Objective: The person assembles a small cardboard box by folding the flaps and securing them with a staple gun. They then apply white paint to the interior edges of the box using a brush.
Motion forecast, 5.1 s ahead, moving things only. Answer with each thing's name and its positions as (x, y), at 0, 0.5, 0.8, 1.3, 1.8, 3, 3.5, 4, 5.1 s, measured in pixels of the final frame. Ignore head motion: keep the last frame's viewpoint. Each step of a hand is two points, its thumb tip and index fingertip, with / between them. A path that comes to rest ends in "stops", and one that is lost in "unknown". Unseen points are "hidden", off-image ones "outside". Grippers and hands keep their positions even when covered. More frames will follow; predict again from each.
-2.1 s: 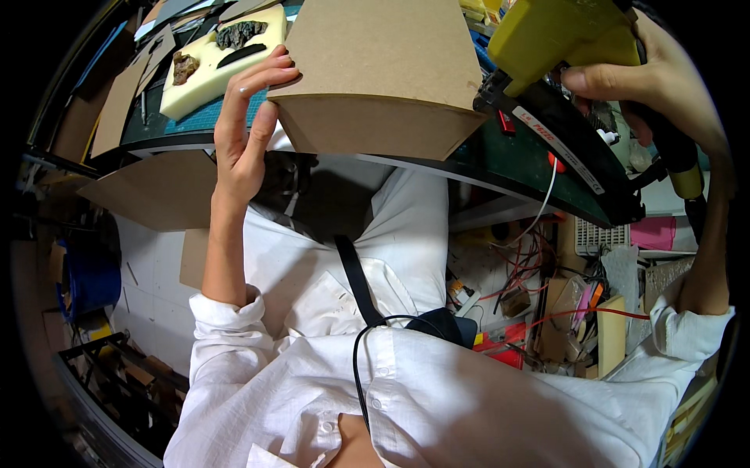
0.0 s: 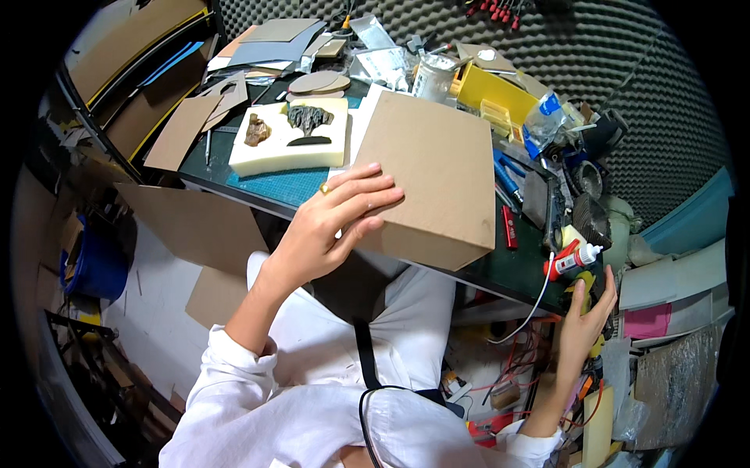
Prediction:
brown cardboard box: (422, 181) (414, 202) (410, 241) (420, 219) (431, 196) (422, 182) (396, 184) (389, 185) (380, 201)
yellow-green and black staple gun: (584, 298) (586, 302) (586, 302) (586, 302) (586, 302) (586, 302) (586, 302) (594, 296) (454, 154)
left hand: (380, 222)/(397, 196) (342, 269)/(320, 214) (304, 215)/(322, 192) (441, 116)/(444, 125) (485, 135)/(486, 125) (439, 232)/(425, 189) (336, 200)/(357, 179) (344, 205)/(364, 178) (345, 204)/(369, 183)
right hand: (584, 282)/(607, 266) (547, 169)/(508, 140) (522, 288)/(513, 250) (361, 362)/(437, 308) (359, 323)/(365, 282) (486, 216)/(490, 203) (600, 310)/(613, 294) (595, 316)/(606, 295) (434, 164)/(485, 138)

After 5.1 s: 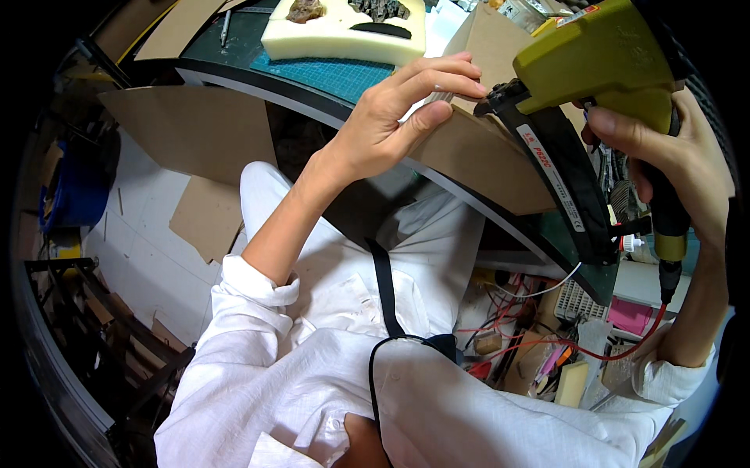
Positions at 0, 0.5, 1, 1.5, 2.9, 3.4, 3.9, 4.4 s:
yellow-green and black staple gun: (598, 111) (590, 104) (594, 105) (595, 106) (608, 122) (619, 141) hidden hidden
left hand: (450, 113)/(475, 96) (448, 111)/(470, 92) (451, 109)/(475, 94) (451, 108)/(474, 94) (450, 107)/(477, 93) (469, 125)/(469, 88) stops
right hand: (591, 113)/(615, 108) (587, 111)/(617, 88) (588, 114)/(619, 88) (587, 111)/(614, 87) (604, 126)/(623, 104) (618, 149)/(635, 128) unknown

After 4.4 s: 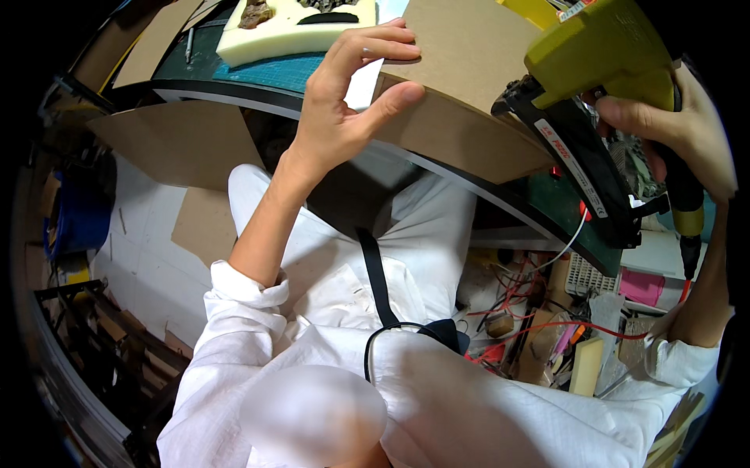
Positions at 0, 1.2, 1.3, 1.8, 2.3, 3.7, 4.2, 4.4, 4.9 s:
brown cardboard box: (459, 84) (457, 86) (459, 86) (482, 86) (482, 92) (478, 94) (478, 93) (478, 92) (474, 87)
yellow-green and black staple gun: hidden hidden hidden (634, 156) (629, 152) (626, 147) stops
left hand: (422, 96)/(413, 55) (420, 94)/(410, 50) (426, 103)/(412, 54) (490, 127)/(499, 92) (482, 121)/(498, 90) (497, 129)/(501, 93) (486, 123)/(495, 89) (481, 119)/(496, 89) (482, 117)/(499, 89)

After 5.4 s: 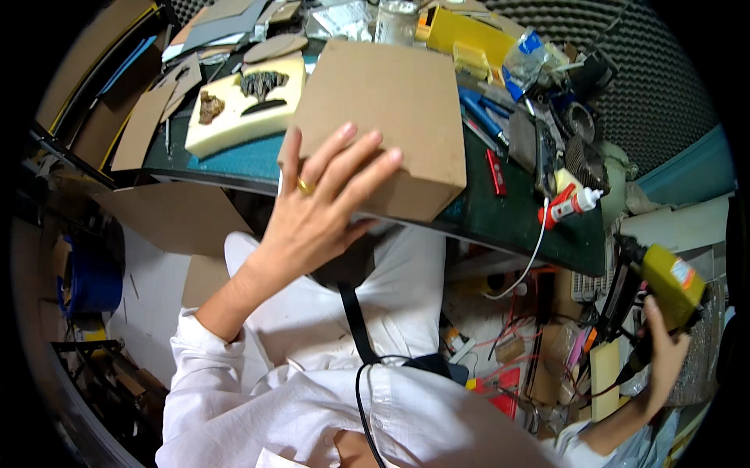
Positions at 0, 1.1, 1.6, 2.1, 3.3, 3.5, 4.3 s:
brown cardboard box: (381, 126) (356, 145) (357, 146) (366, 146) (373, 119) stops
yellow-green and black staple gun: (656, 292) (580, 243) stops
wooden-handled applicator coated in white paint: hidden hidden hidden hidden (424, 14) (423, 3) (439, 0)
left hand: (361, 218)/(393, 159) (222, 141)/(257, 140) (232, 156)/(246, 163) (241, 139)/(250, 138) (389, 194)/(352, 191) stops
right hand: (645, 299)/(654, 295) (582, 280)/(597, 266) (533, 251)/(530, 255) (537, 266)/(533, 271) outside/(426, 10) outside outside

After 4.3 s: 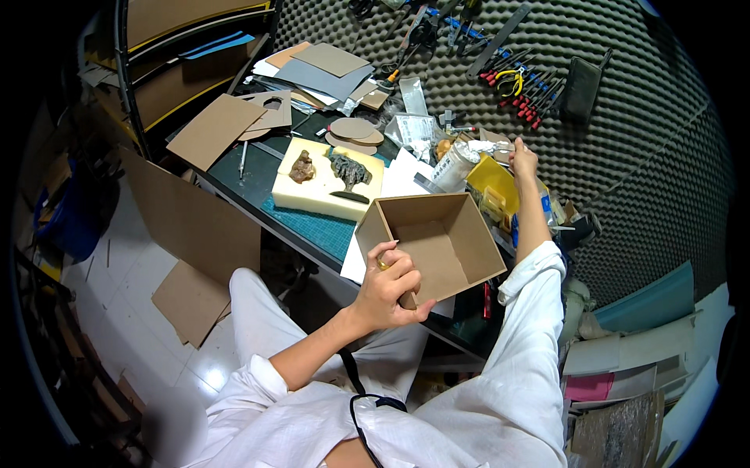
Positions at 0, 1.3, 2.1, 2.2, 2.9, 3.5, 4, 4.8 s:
wooden-handled applicator coated in white paint: (495, 147) (477, 343) (465, 332) (461, 333) (505, 347) (515, 355) (484, 334) (425, 342)
left hand: (429, 303)/(406, 296) (406, 301)/(400, 276) (409, 303)/(399, 278) (409, 303)/(399, 278) (404, 310)/(416, 293) (444, 305)/(457, 284) (395, 312)/(404, 279) (392, 305)/(400, 281)
right hand: (516, 135)/(510, 150) (492, 362)/(501, 363) (466, 350)/(476, 357) (466, 350)/(477, 358) (515, 366)/(515, 374) (523, 373)/(522, 380) (487, 349)/(498, 350) (427, 360)/(446, 358)

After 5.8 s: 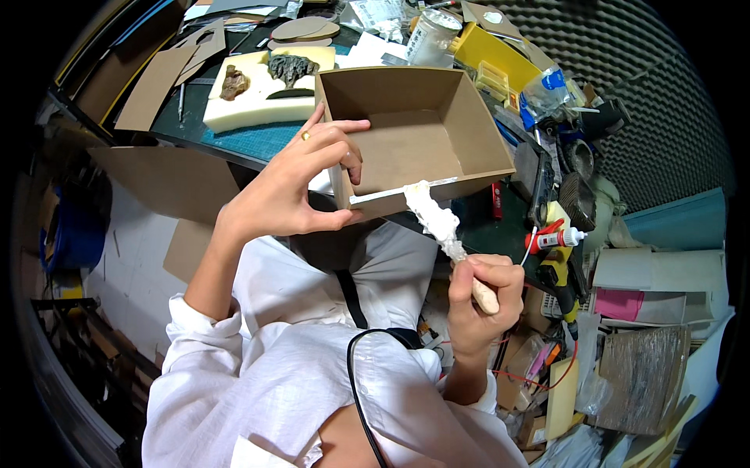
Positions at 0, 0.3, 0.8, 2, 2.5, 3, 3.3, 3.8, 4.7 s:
brown cardboard box: (410, 140) (413, 142) (415, 141) (415, 142) (415, 142) (415, 142) (418, 142) (419, 150) (428, 135)
wooden-handled applicator coated in white paint: (451, 243) (475, 235) (504, 223) (537, 209) (547, 209) (550, 208) (560, 209) (569, 229) (547, 234)
left hand: (351, 208)/(347, 181) (351, 208)/(346, 184) (346, 209)/(344, 179) (346, 208)/(344, 177) (345, 207)/(342, 178) (342, 209)/(341, 181) (349, 212)/(345, 181) (328, 211)/(334, 194) (358, 122)/(381, 88)
right hand: (451, 265)/(473, 269) (482, 252)/(499, 259) (512, 237)/(521, 245) (549, 219)/(554, 230) (556, 219)/(559, 229) (559, 218)/(561, 229) (572, 220)/(571, 233) (584, 252)/(578, 255) (564, 266)/(564, 250)

